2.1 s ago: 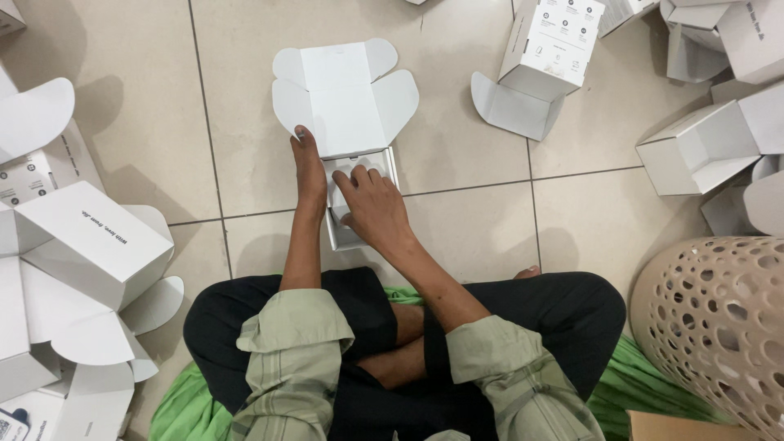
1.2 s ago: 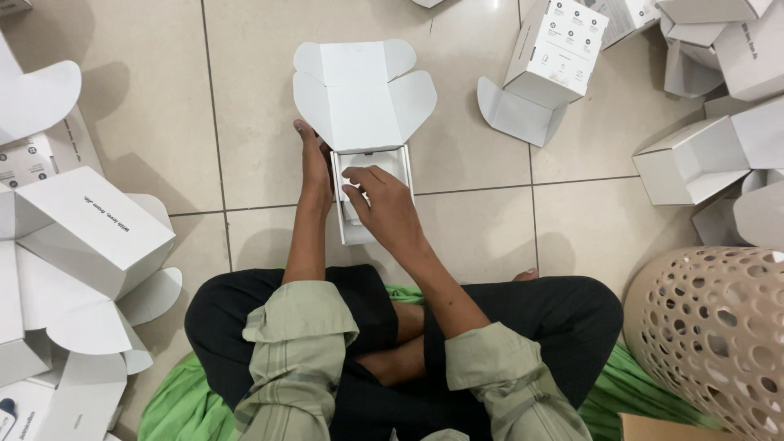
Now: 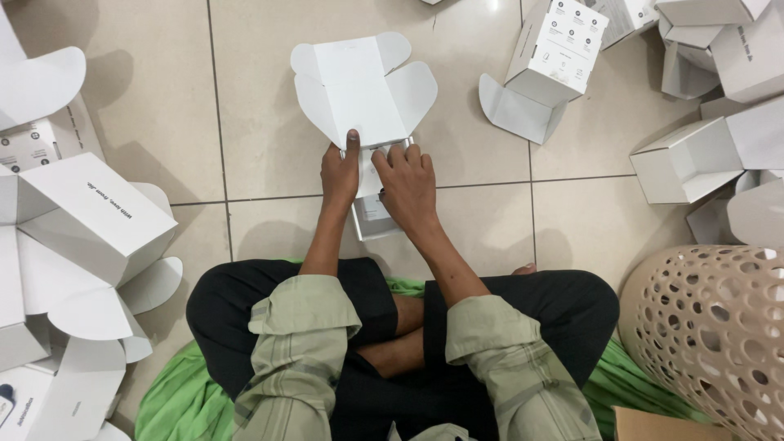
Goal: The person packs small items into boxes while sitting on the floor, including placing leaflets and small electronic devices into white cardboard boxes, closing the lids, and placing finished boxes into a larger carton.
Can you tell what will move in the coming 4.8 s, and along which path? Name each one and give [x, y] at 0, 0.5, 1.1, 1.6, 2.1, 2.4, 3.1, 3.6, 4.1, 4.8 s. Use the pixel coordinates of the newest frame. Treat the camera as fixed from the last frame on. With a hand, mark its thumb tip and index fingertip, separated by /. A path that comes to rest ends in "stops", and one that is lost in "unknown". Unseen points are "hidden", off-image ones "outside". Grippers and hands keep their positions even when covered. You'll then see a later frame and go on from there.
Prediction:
white cardboard product box: [372, 145] [375, 143] [381, 148] [384, 148] [391, 148] [392, 149] [401, 157] [404, 160] [406, 157] [381, 163]
white cardboard insert tray: [376, 181] [376, 174] [383, 178] [387, 177] [392, 175] [394, 175] [399, 181] [399, 190] [403, 188] [384, 194]
left hand: [353, 130]/[351, 134] [361, 151]/[336, 145] [379, 166]/[350, 142] [387, 170]/[358, 144] [383, 157]/[359, 144] [384, 160]/[362, 144] [383, 163]/[367, 148] [382, 164]/[373, 147] [379, 158]/[375, 145] [314, 131]/[337, 119]
right hand: [395, 179]/[383, 165] [392, 180]/[380, 167] [393, 201]/[401, 165] [397, 198]/[403, 162] [403, 201]/[392, 197] [405, 209]/[398, 192] [396, 204]/[400, 189] [396, 216]/[401, 199] [432, 176]/[442, 165] [425, 134]/[422, 129]

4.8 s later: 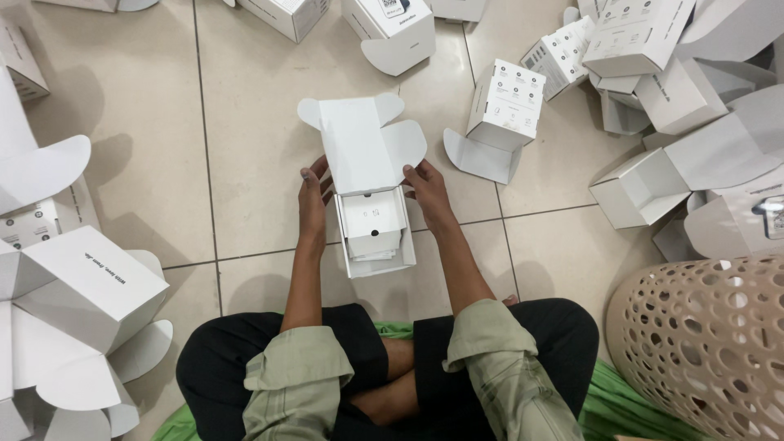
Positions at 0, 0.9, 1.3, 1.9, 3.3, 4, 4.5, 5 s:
white cardboard product box: [368, 194] [379, 207] [380, 209] [378, 214] [380, 214] [385, 220] stops
left hand: [306, 168]/[325, 157] [347, 188]/[345, 172] [363, 209]/[348, 164] [364, 207]/[350, 172] [365, 218]/[351, 179] [364, 218]/[352, 193] [367, 221]/[354, 195] [360, 219]/[349, 190]
right hand: [406, 166]/[402, 161] [407, 217]/[419, 201] [414, 214]/[415, 206] [401, 224]/[410, 214] [416, 222]/[424, 219] stops

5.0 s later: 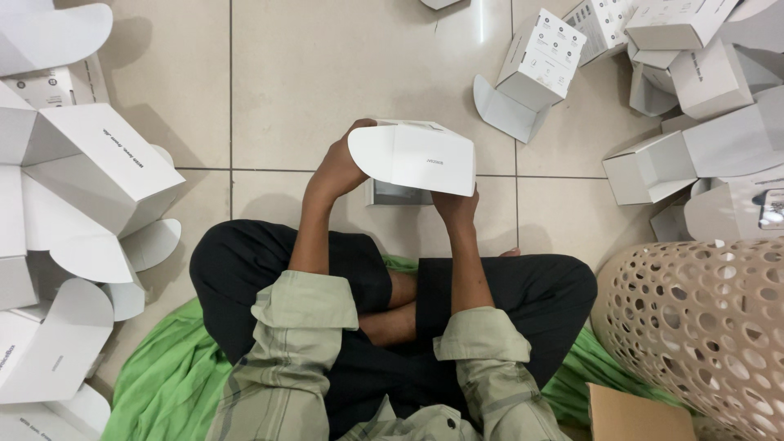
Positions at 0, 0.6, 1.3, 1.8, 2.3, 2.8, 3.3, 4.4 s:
white cardboard product box: [412, 163] [408, 161] [406, 164] [402, 166] [403, 168] [400, 159] [408, 171] [414, 96]
left hand: [384, 155]/[374, 124] [395, 152]/[388, 102] [400, 150]/[403, 124] [392, 149]/[392, 129] [400, 174]/[390, 141] [348, 135]/[330, 109] [413, 173]/[375, 133] [386, 108]/[344, 85]
right hand: [431, 175]/[442, 168] [430, 180]/[436, 170] [430, 182]/[437, 176] [429, 185]/[436, 176] [421, 190]/[435, 152] [488, 169]/[490, 150] [443, 174]/[447, 157] [417, 142]/[462, 102]

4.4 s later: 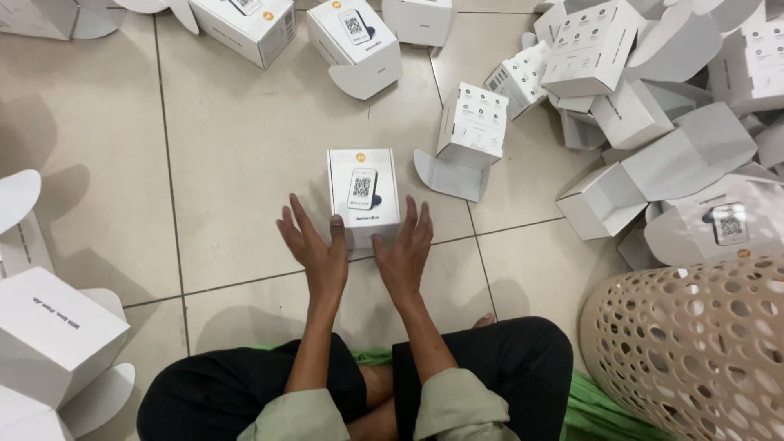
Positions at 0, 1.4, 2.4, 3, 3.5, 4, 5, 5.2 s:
empty white cardboard box: [612, 197] [612, 197] [612, 197] [612, 197] [612, 197] [575, 205] [456, 229] [354, 200]
left hand: [338, 218]/[293, 200] [684, 106]/[659, 58] unknown
right hand: [375, 238]/[410, 200] [517, 130]/[569, 59] outside outside [643, 440]/[672, 428] [587, 225]/[589, 220] [430, 279]/[435, 261] [357, 283]/[364, 267]

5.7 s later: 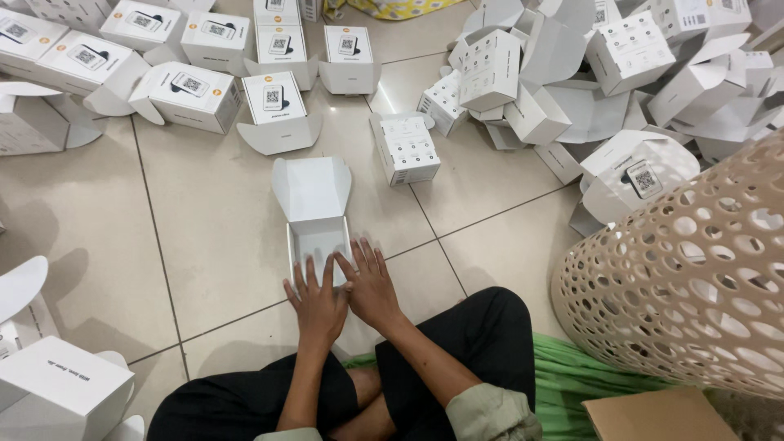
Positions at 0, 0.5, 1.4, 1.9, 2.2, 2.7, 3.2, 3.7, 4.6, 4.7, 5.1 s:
left hand: [348, 286]/[330, 262] [434, 307]/[403, 230] outside outside outside outside outside outside outside outside outside
right hand: [345, 285]/[338, 256] [426, 311]/[408, 230] outside outside outside outside outside outside outside outside outside

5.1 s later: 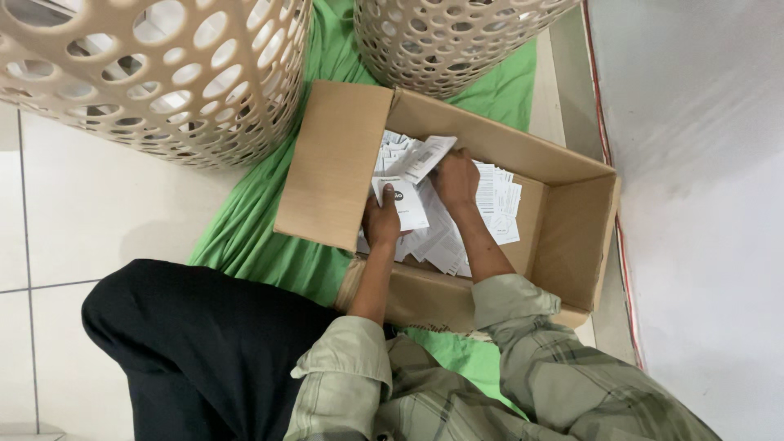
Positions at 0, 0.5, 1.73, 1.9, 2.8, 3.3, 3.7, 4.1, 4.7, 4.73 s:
white leaflet with Jio logo: [402, 202] [413, 201] outside outside outside outside outside outside hidden hidden
white leaflet with QR code: [423, 158] [532, 143] outside outside hidden hidden hidden hidden hidden hidden
left hand: [390, 188]/[387, 190] [400, 189]/[399, 188] outside outside outside outside outside outside unknown
right hand: [429, 177]/[431, 159] [562, 156]/[564, 150] outside outside outside outside outside outside unknown

